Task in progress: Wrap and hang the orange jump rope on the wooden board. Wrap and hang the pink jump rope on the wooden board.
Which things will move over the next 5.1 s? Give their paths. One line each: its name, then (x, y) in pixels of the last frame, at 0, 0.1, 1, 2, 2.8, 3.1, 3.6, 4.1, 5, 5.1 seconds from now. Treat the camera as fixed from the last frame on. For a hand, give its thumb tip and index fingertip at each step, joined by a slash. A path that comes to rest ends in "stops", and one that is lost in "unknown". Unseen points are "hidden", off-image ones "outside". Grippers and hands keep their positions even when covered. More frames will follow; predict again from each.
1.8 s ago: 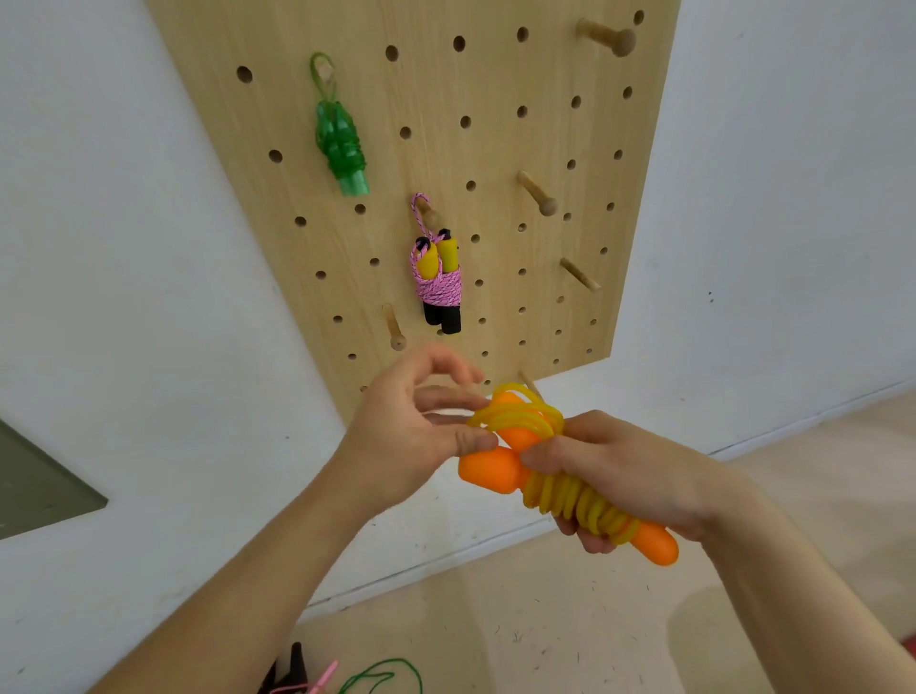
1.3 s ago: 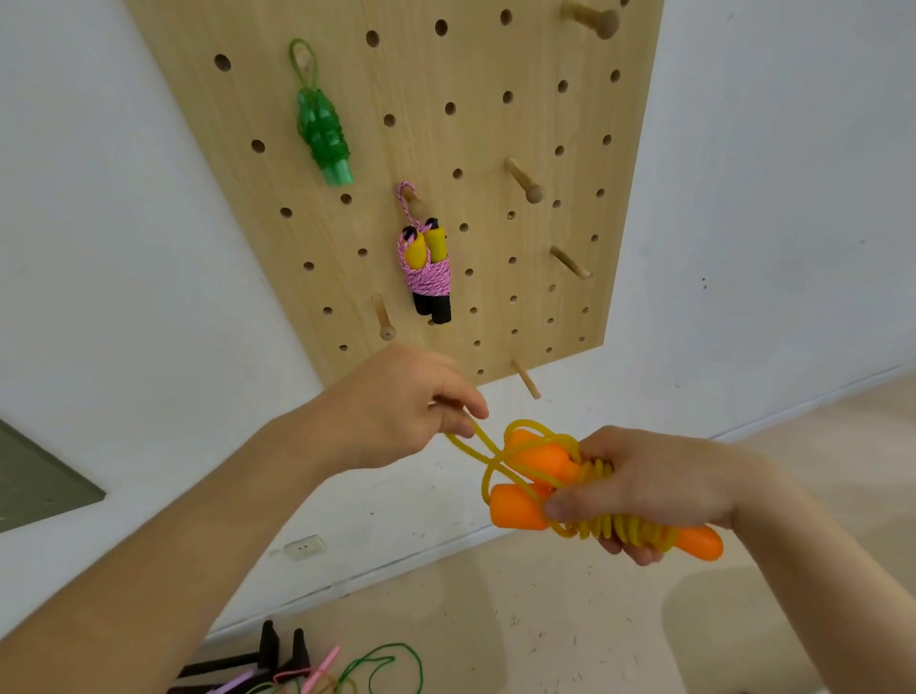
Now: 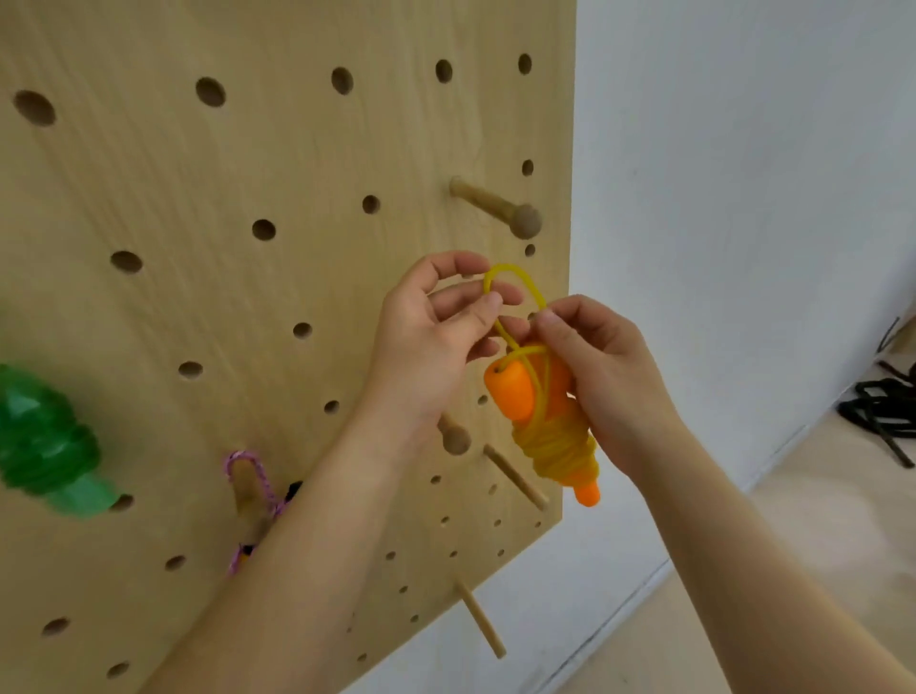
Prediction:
orange jump rope with yellow cord: (547, 412) (546, 373) (524, 292) hidden hidden hidden hidden hidden hidden hidden
left hand: (496, 294)/(490, 266) (498, 260)/(495, 235) (556, 202)/(468, 183) unknown
right hand: (538, 312)/(525, 328) (545, 282)/(530, 297) (490, 217)/(482, 223) outside outside outside outside unknown

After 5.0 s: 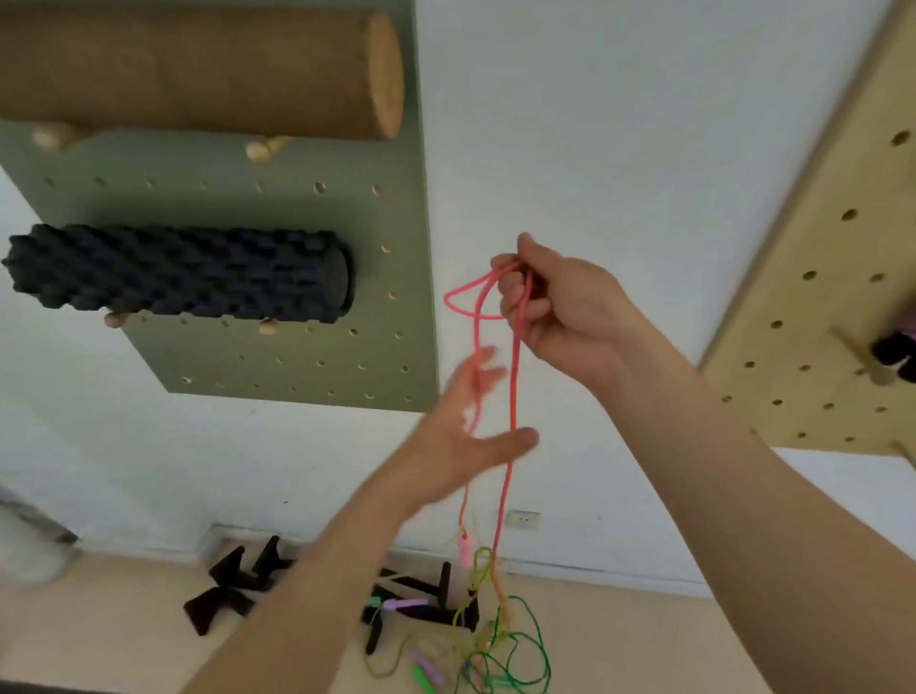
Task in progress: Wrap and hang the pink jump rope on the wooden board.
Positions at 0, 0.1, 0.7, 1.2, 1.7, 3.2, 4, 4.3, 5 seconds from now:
pink jump rope: (508, 365) (516, 379) (524, 340) (546, 398) (521, 461) (480, 451) (514, 442) (470, 465) (540, 496)
left hand: (530, 436)/(511, 372) (532, 435)/(542, 446) (509, 218)/(511, 223) (446, 407)/(452, 418) (523, 223)/(529, 228) (445, 257)/(466, 264) (429, 322)/(415, 386) (473, 355)/(493, 374) (550, 426)/(550, 425)
right hand: (518, 242)/(503, 267) (555, 204)/(535, 225) (514, 351)/(497, 372) (602, 277)/(589, 304) (510, 467)/(486, 465) (503, 420)/(470, 427) (513, 351)/(512, 363) (469, 382)/(458, 380) (547, 333)/(524, 375)

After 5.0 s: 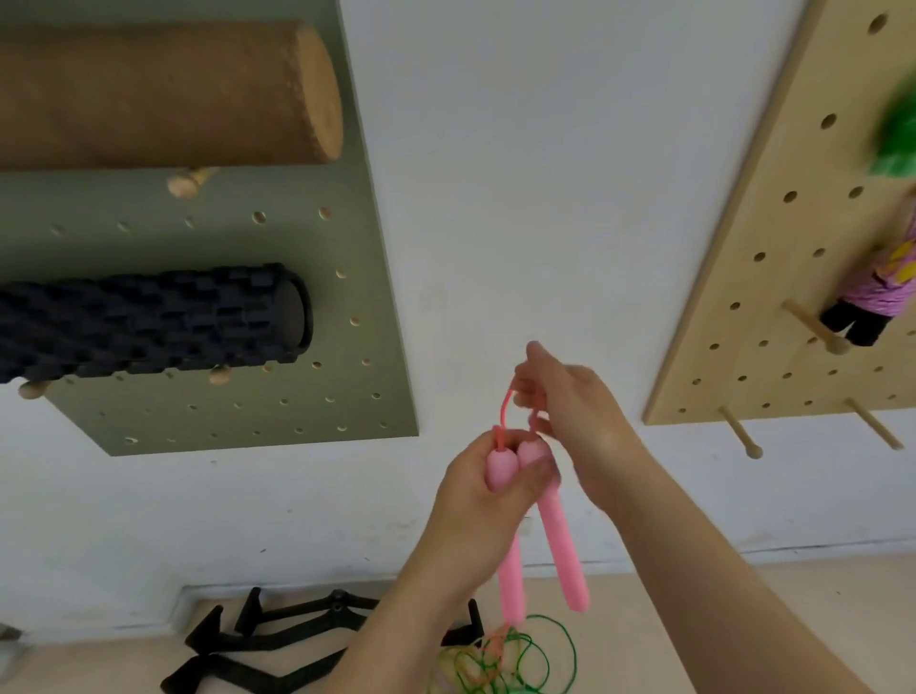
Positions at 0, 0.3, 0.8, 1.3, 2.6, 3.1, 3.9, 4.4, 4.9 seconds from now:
pink jump rope: (530, 501) (512, 497) (514, 500) (524, 513) (540, 577) (542, 487) (541, 449) (528, 461) (516, 509)
left hand: (549, 452)/(548, 449) (507, 417)/(514, 422) (511, 396)/(524, 437) (498, 396)/(529, 443) (569, 564)/(572, 538) (538, 496)/(551, 517) (537, 455)/(526, 491) (536, 455)/(517, 498) (430, 535)/(467, 529)
right hand: (530, 352)/(510, 397) (481, 522)/(466, 482) (498, 531)/(475, 529) (544, 535)/(497, 539) (587, 603)/(570, 563) (554, 524)/(554, 506) (530, 478)/(534, 437) (531, 483)/(507, 423) (530, 515)/(480, 469)

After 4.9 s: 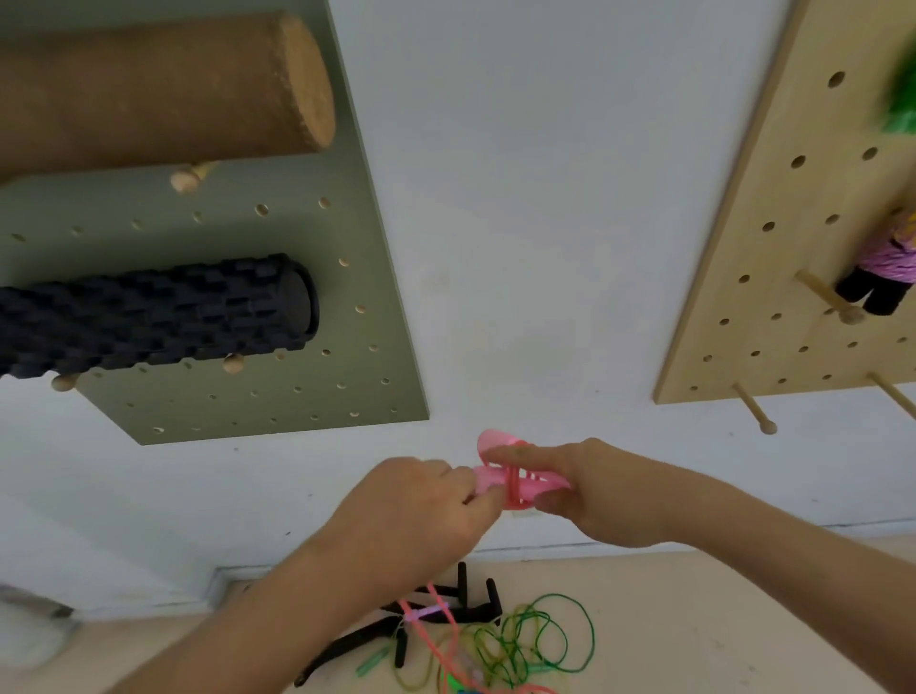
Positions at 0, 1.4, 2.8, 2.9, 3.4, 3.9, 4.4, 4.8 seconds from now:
pink jump rope: (512, 481) (490, 445) (475, 430) (472, 463) (457, 472) (459, 396) (493, 402) (511, 487)
left hand: (428, 506)/(465, 501) (501, 441)/(507, 465) (447, 488)/(434, 497) (470, 453)/(435, 466) (474, 380)/(474, 421) (496, 437)/(504, 466) (483, 540)/(510, 442) (510, 478)/(483, 479)
right hand: (527, 487)/(478, 444) (505, 475)/(477, 418) (485, 394)/(526, 416) (471, 412)/(523, 431) (464, 378)/(527, 422) (505, 326)/(530, 367) (526, 344)/(546, 367) (502, 392)/(549, 424)

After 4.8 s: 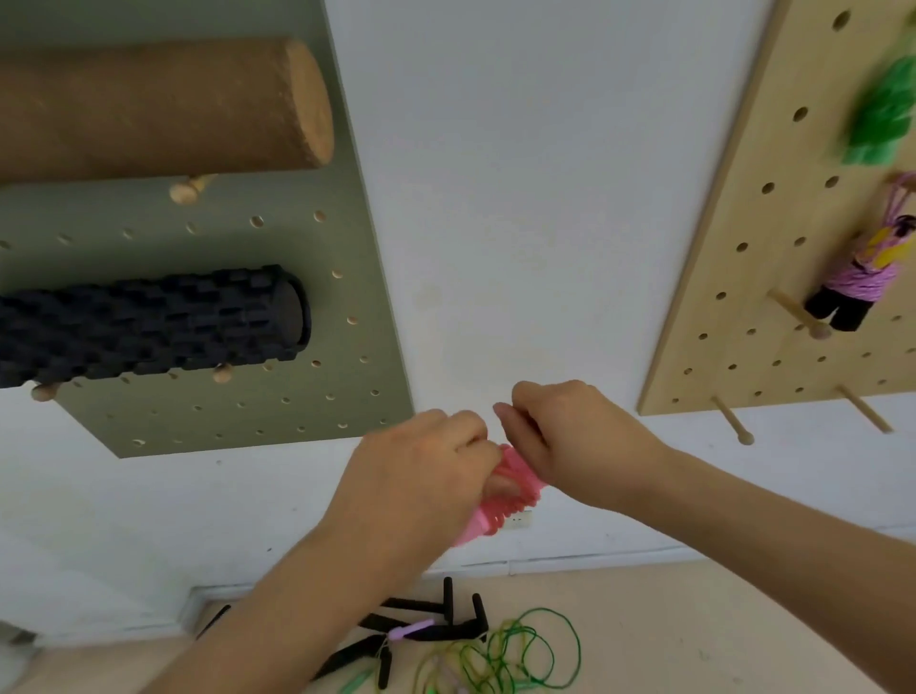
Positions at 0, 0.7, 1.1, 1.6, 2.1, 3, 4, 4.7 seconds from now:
pink jump rope: (504, 494) (486, 469) (451, 460) (558, 385) (768, 445) outside outside outside
left hand: (504, 485)/(477, 486) (510, 402)/(500, 437) (492, 401)/(473, 418) (596, 431)/(621, 450) (785, 502)/(846, 488) outside outside outside
right hand: (495, 401)/(541, 432) (495, 348)/(506, 396) (487, 352)/(477, 391) (629, 335)/(609, 361) (820, 418)/(817, 418) outside outside outside

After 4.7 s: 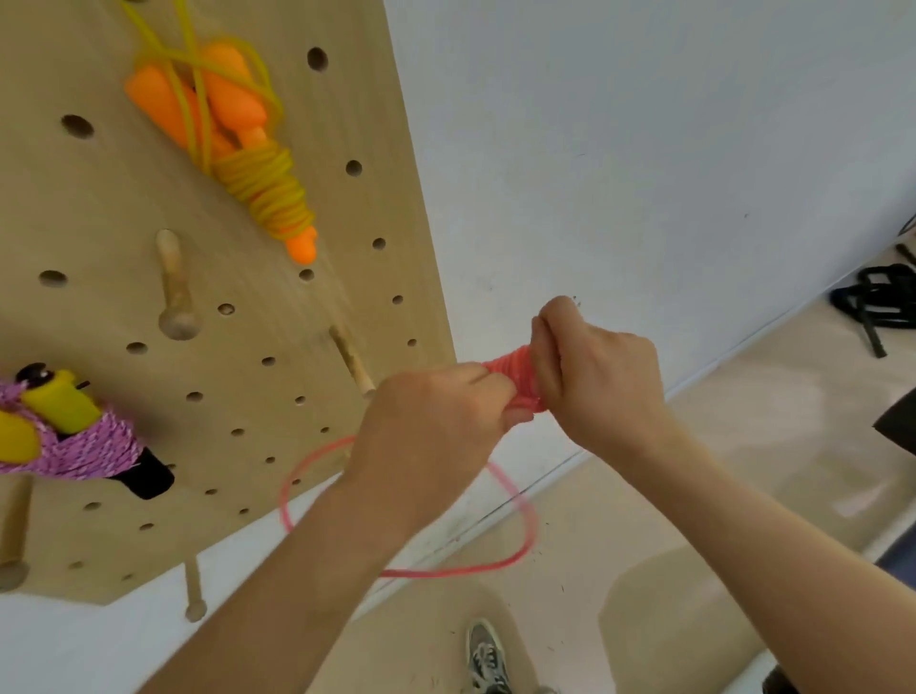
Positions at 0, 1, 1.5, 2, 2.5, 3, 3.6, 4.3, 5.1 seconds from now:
pink jump rope: (515, 384) (446, 295) (443, 347) (433, 339) (413, 389) (418, 338) (430, 337) (424, 342) (458, 334)
left hand: (531, 405)/(497, 414) (429, 340)/(450, 344) (402, 318)/(401, 321) (408, 311)/(418, 357) (397, 326)/(402, 378) (379, 349)/(397, 331) (359, 433)/(386, 406) (426, 304)/(416, 320) (396, 350)/(429, 338)
right hand: (542, 329)/(557, 347) (495, 225)/(482, 267) (452, 279)/(483, 301) (446, 245)/(447, 263) (426, 418)/(379, 327) (420, 351)/(399, 312) (410, 357)/(423, 363) (391, 364)/(461, 339) (453, 295)/(405, 290)

